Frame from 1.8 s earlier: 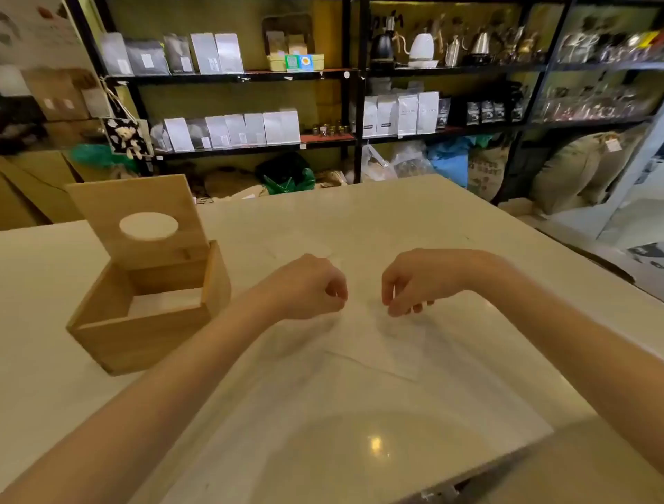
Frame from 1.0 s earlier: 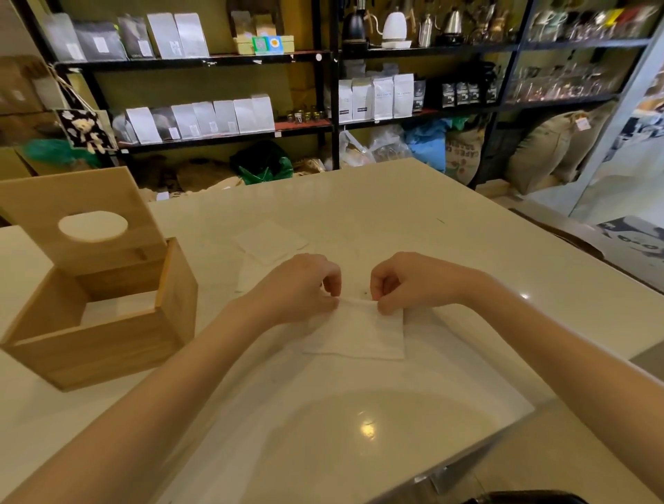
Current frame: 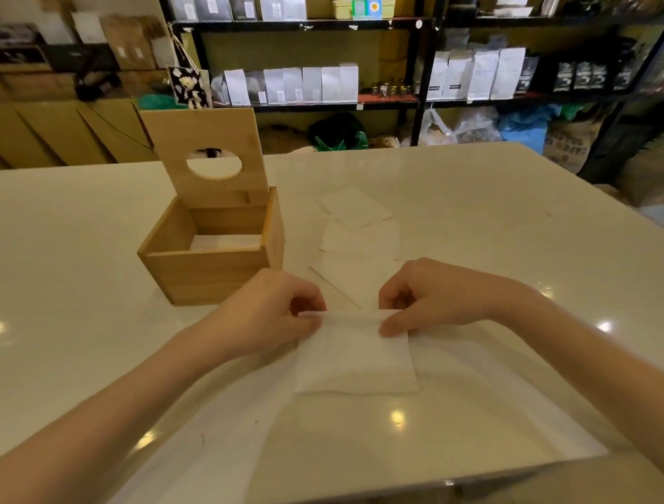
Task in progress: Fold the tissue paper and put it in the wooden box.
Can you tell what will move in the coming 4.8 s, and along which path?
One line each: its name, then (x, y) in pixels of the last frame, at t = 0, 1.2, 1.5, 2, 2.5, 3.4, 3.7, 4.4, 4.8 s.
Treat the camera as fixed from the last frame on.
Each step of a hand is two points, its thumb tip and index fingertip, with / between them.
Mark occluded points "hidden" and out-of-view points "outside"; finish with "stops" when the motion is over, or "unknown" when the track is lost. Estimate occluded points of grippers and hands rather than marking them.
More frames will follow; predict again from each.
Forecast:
white folded tissue: (353, 283) (373, 288) (380, 283) (392, 258) (362, 364) (362, 364) (364, 365) (353, 367) (353, 367)
left hand: (326, 316)/(332, 316) (351, 238)/(361, 230) (357, 236)/(361, 232) (365, 214)/(374, 210) (326, 312)/(337, 319) (329, 308)/(333, 308) (327, 308)/(337, 307) (356, 212)/(354, 214) (356, 176)/(360, 170)
right hand: (378, 330)/(395, 330) (398, 264)/(394, 265) (402, 259)/(401, 260) (410, 223)/(403, 224) (381, 317)/(385, 327) (393, 309)/(397, 320) (392, 314)/(397, 321) (398, 242)/(405, 247) (384, 185)/(387, 182)

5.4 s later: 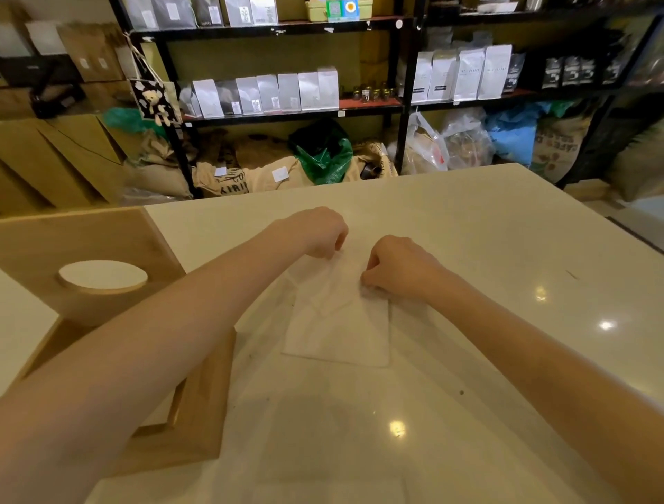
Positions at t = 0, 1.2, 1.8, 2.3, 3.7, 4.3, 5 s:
white folded tissue: (327, 283) (338, 413) outside outside outside stops
white folded tissue: (338, 330) (338, 330) (338, 330) (338, 330) (364, 328) (368, 339) (367, 417)
left hand: (330, 247)/(336, 243) (294, 370)/(306, 358) outside outside (341, 309)/(350, 278) (339, 325)/(336, 308) (321, 402)/(326, 423)
right hand: (363, 278)/(369, 275) (404, 338)/(398, 342) outside (387, 493)/outside (394, 315)/(395, 293) (399, 326)/(397, 319) (398, 365)/(388, 379)

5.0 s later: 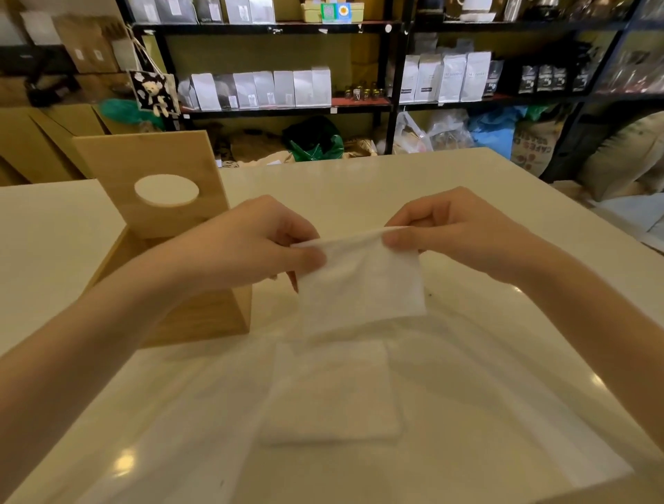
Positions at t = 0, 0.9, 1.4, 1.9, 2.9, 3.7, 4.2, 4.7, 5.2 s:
white folded tissue: (361, 283) (332, 389) (333, 390) (334, 391) (128, 262) (179, 270) (185, 275) (175, 270) (189, 278)
left hand: (332, 252)/(334, 271) (305, 350)/(309, 350) (306, 341)/(309, 326) (308, 348)/(305, 347) (88, 222)/(126, 224) (160, 244)/(164, 252) (159, 249)/(160, 257) (157, 254)/(164, 246) (159, 289)/(164, 268)
right hand: (382, 234)/(375, 244) (372, 346)/(370, 348) (371, 337)/(366, 326) (371, 354)/(366, 351) (194, 236)/(206, 234) (215, 240)/(219, 249) (227, 236)/(235, 243) (208, 239)/(211, 236) (228, 275)/(237, 258)

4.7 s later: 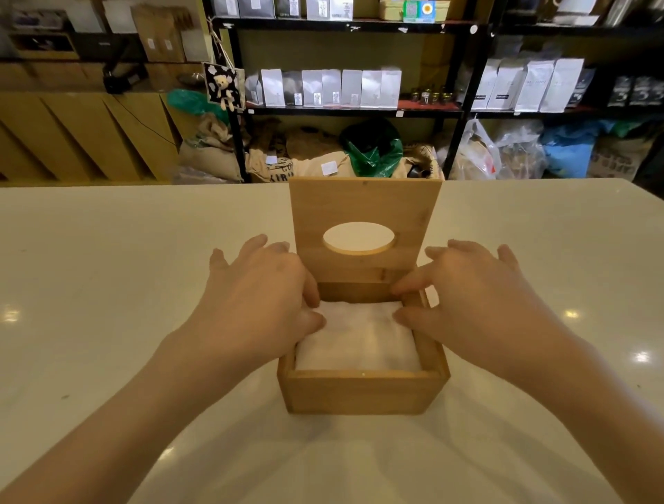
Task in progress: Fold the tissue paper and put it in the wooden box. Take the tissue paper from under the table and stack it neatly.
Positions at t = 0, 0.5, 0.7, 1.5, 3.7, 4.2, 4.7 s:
thick stack of white tissues: hidden hidden hidden hidden outside (408, 502) outside
left hand: (327, 308)/(323, 293) (315, 344)/(311, 313) (311, 344)/(309, 313) (342, 314)/(314, 306) outside unknown
right hand: (392, 300)/(381, 289) (395, 336)/(397, 313) (403, 321)/(401, 303) (359, 317)/(374, 309) outside/(417, 487) outside/(402, 467) (415, 500)/(413, 482)

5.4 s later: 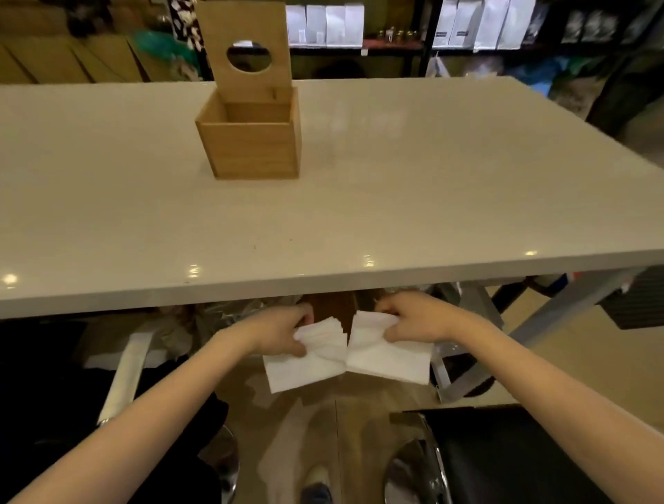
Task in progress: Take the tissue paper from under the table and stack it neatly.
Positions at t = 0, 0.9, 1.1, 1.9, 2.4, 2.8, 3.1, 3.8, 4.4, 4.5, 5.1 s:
thick stack of white tissues: (389, 348) (387, 195) (380, 189) (381, 200) (380, 203) (382, 194) (397, 146) (282, 165) (286, 186) stops
stack of white tissues: (306, 356) (284, 208) (287, 207) stops
left hand: (309, 351)/(313, 332) (290, 181)/(296, 181) (290, 181)/(297, 181) (372, 178)/(378, 155) (370, 190)/(371, 183) (373, 183)/(371, 170) (382, 141)/(383, 133) (256, 131)/(259, 120) (263, 160)/(262, 148) (262, 160)/(261, 148) (272, 184)/(255, 169)
right hand: (379, 334)/(375, 330) (372, 171)/(377, 175) (363, 171)/(370, 171) (393, 180)/(387, 161) (389, 196)/(397, 187) (393, 188)/(388, 177) (399, 132)/(394, 133) (304, 142)/(299, 152) (301, 162)/(305, 167) (302, 161)/(305, 165) (306, 181)/(307, 173)

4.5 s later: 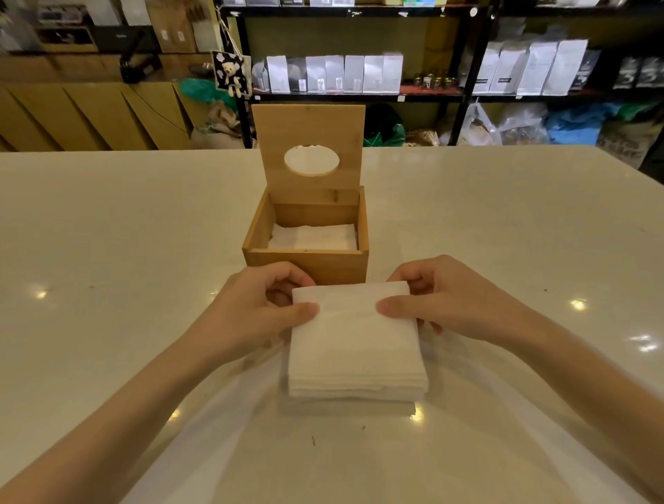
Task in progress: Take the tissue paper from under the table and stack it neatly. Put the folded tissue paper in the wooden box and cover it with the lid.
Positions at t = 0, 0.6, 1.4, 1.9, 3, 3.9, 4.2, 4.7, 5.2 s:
thick stack of white tissues: (356, 339) (356, 343) (358, 359) (375, 326) (306, 198) (316, 231) (317, 236) (309, 226) (310, 228)
stack of white tissues: (349, 407) (349, 407) (361, 417) (362, 284) (301, 241) (315, 263) hidden hidden hidden
left hand: (324, 302)/(324, 290) (336, 341)/(315, 318) (338, 361)/(316, 328) (350, 350)/(339, 279) (270, 179)/(280, 181) (288, 217)/(282, 210) (290, 220)/(282, 221) (286, 206)/(276, 199) (292, 232)/(292, 197)
right hand: (375, 305)/(377, 304) (383, 339)/(376, 307) (387, 355)/(364, 300) (414, 341)/(390, 299) (331, 164)/(335, 181) (331, 208)/(344, 207) (328, 212)/(340, 219) (323, 197)/(333, 190) (323, 230)/(321, 190)

